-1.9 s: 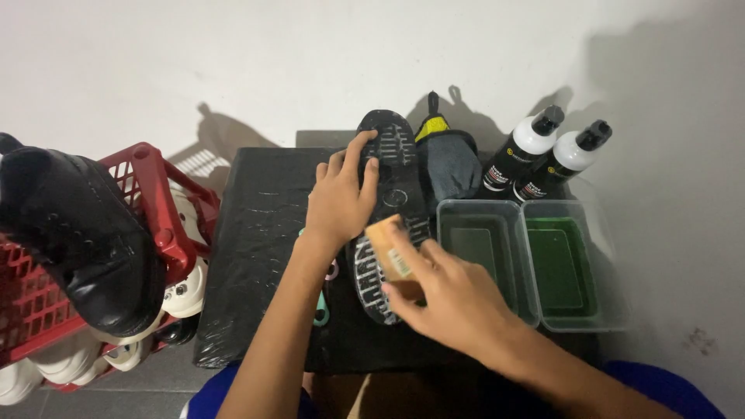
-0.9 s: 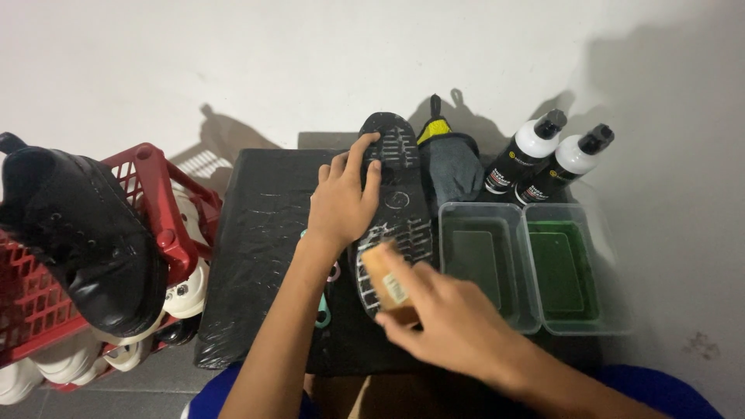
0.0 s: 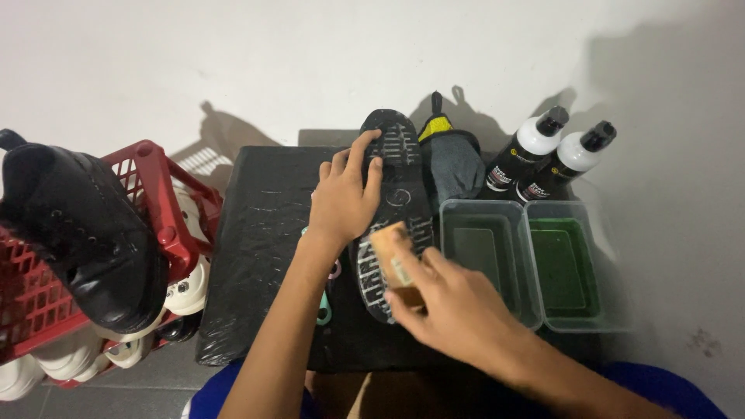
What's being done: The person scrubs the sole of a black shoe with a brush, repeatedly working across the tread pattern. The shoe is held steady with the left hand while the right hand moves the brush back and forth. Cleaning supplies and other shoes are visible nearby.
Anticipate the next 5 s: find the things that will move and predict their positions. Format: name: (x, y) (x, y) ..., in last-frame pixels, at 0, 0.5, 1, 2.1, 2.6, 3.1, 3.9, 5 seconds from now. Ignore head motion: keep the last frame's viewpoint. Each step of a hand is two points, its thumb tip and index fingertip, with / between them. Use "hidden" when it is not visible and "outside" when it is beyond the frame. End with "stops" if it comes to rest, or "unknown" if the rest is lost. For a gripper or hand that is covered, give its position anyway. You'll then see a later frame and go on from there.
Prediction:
wooden scrub brush: (398, 263) (395, 268) (402, 252) (412, 241) (402, 255) (416, 240) (407, 268) (392, 273)
right hand: (389, 297)/(390, 229) (383, 303)/(390, 233) (390, 285)/(397, 217) (395, 269)/(409, 220) (391, 287)/(399, 227) (397, 271)/(418, 219) (389, 298)/(406, 232) (377, 311)/(389, 238)

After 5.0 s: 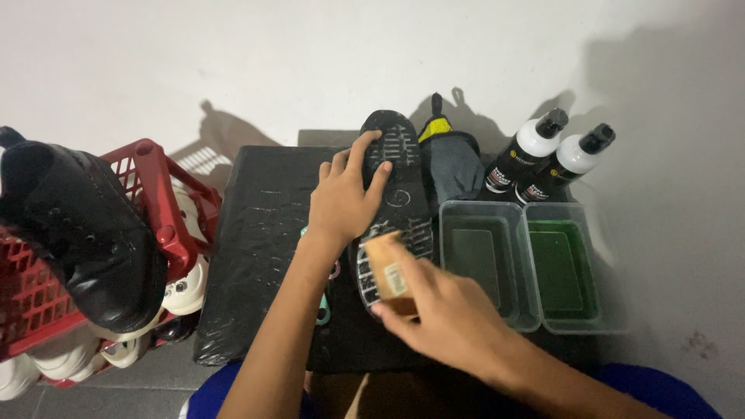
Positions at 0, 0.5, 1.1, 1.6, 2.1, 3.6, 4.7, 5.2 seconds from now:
wooden scrub brush: (391, 274) (379, 291) (398, 260) (403, 256) (388, 273) (401, 248) (380, 285) (384, 281)
right hand: (375, 311)/(388, 238) (370, 328)/(372, 258) (383, 295)/(398, 228) (388, 291)/(401, 223) (377, 310)/(382, 241) (397, 282)/(395, 225) (375, 320)/(374, 254) (374, 320)/(375, 252)

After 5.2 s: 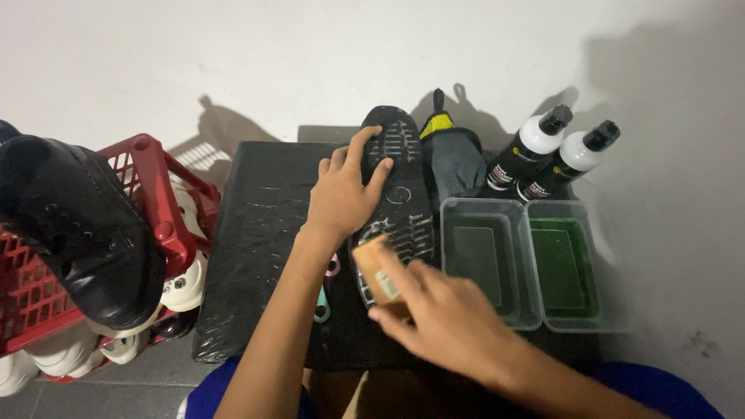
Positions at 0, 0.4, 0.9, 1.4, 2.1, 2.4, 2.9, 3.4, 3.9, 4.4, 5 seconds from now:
wooden scrub brush: (383, 276) (379, 288) (377, 293) (393, 263) (407, 257) (423, 238) (424, 246) (415, 259) (409, 263) (412, 257) (430, 237)
right hand: (372, 314)/(374, 247) (369, 327)/(374, 261) (368, 331)/(371, 263) (381, 299)/(389, 233) (388, 290)/(406, 225) (403, 267)/(427, 202) (402, 274)/(428, 211) (391, 291)/(417, 222) (393, 298)/(409, 228) (395, 291)/(412, 219) (410, 266)/(437, 202)

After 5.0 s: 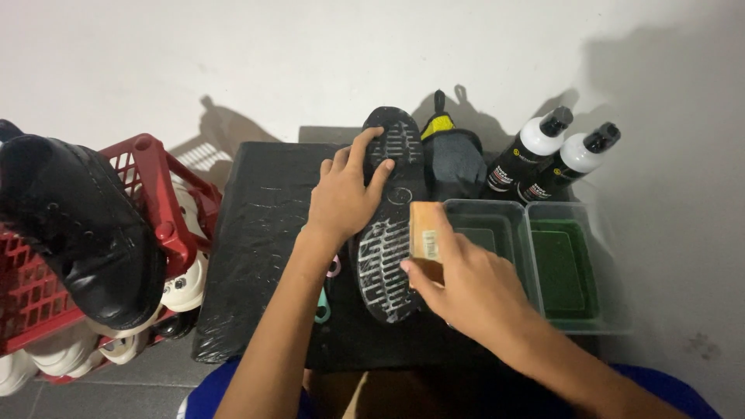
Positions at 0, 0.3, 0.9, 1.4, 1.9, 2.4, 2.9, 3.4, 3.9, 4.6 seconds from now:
wooden scrub brush: (428, 240) (414, 258) (428, 250) (422, 266) (400, 287) (392, 287) (400, 269) (409, 262) (426, 241) (420, 244)
right hand: (408, 269)/(435, 204) (393, 293)/(414, 220) (405, 280)/(439, 206) (395, 299)/(422, 225) (382, 329)/(399, 247) (375, 326)/(391, 248) (384, 308)/(401, 238) (394, 299)/(410, 230) (412, 273)/(432, 213) (408, 275)/(420, 212)

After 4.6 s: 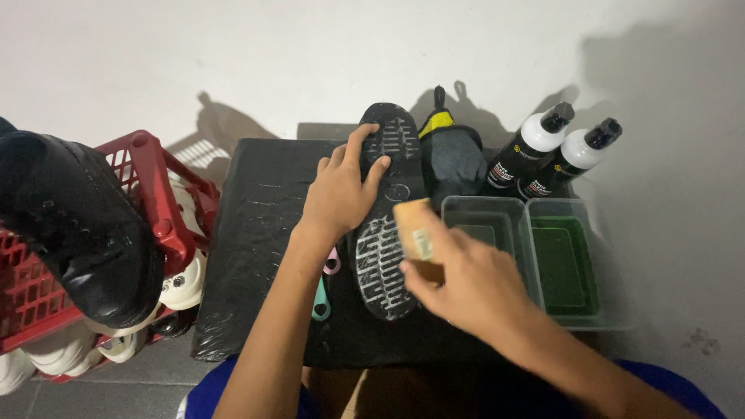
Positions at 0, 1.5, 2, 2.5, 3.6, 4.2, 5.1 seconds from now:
wooden scrub brush: (418, 239) (405, 273) (382, 295) (378, 282) (399, 250) stops
right hand: (406, 270)/(417, 206) (388, 313)/(404, 227) (372, 336)/(374, 262) (377, 321)/(368, 261) (391, 293)/(394, 227) (396, 300)/(391, 232) (391, 283)/(390, 223)

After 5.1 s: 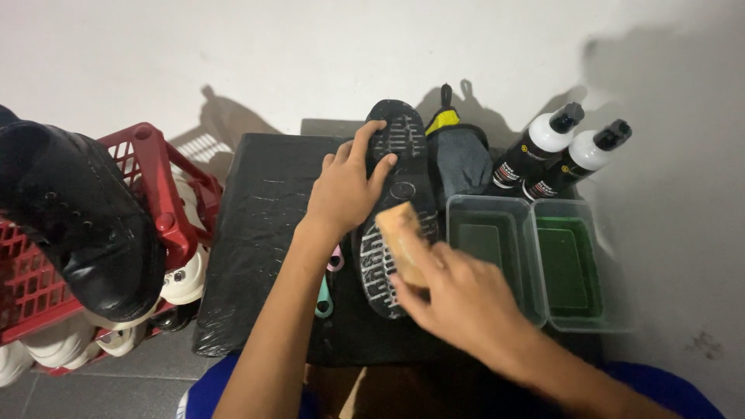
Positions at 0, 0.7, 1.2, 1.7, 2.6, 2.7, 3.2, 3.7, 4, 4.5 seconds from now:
wooden scrub brush: (404, 247) (402, 250) (389, 268) (388, 277) (389, 284) (400, 267) (417, 252) (415, 249) (406, 261) (430, 243)
right hand: (396, 279)/(395, 218) (393, 282)/(390, 224) (383, 307)/(382, 243) (381, 317)/(379, 253) (377, 324)/(377, 257) (387, 308)/(394, 233) (399, 291)/(411, 217) (398, 290)/(408, 219) (391, 301)/(395, 227) (407, 278)/(422, 208)

